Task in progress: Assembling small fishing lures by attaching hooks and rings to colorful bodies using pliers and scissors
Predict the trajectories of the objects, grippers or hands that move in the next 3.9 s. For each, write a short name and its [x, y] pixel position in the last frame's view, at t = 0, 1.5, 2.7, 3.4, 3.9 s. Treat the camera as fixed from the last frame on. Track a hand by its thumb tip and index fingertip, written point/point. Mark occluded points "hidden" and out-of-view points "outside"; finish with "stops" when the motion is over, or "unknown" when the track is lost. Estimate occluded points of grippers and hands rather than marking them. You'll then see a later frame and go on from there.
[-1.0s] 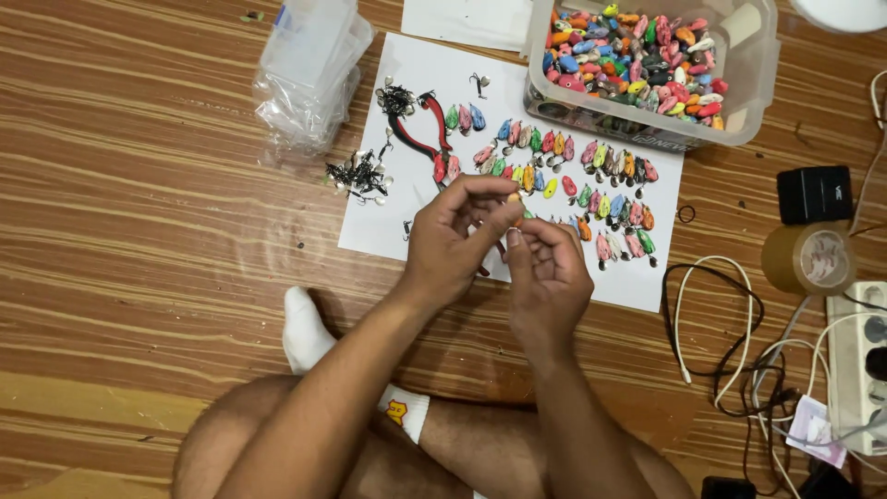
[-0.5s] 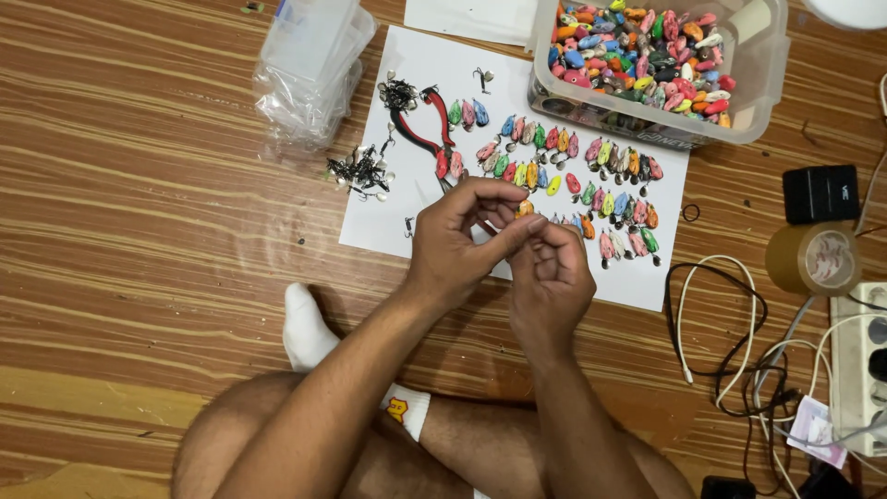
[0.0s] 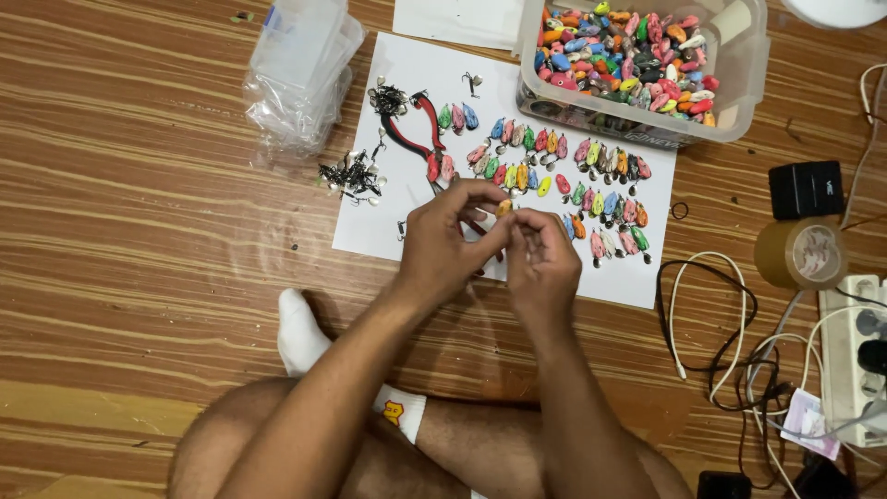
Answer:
small orange fishing lure: [504, 208] [507, 239] [505, 237] [545, 233] [539, 235]
left hand: [516, 218]/[500, 198] [514, 247]/[511, 243] [512, 245]/[508, 236] stops
right hand: [515, 230]/[513, 217] [533, 241]/[532, 239] [546, 240]/[548, 239] [544, 239]/[547, 218] [538, 240]/[539, 223]

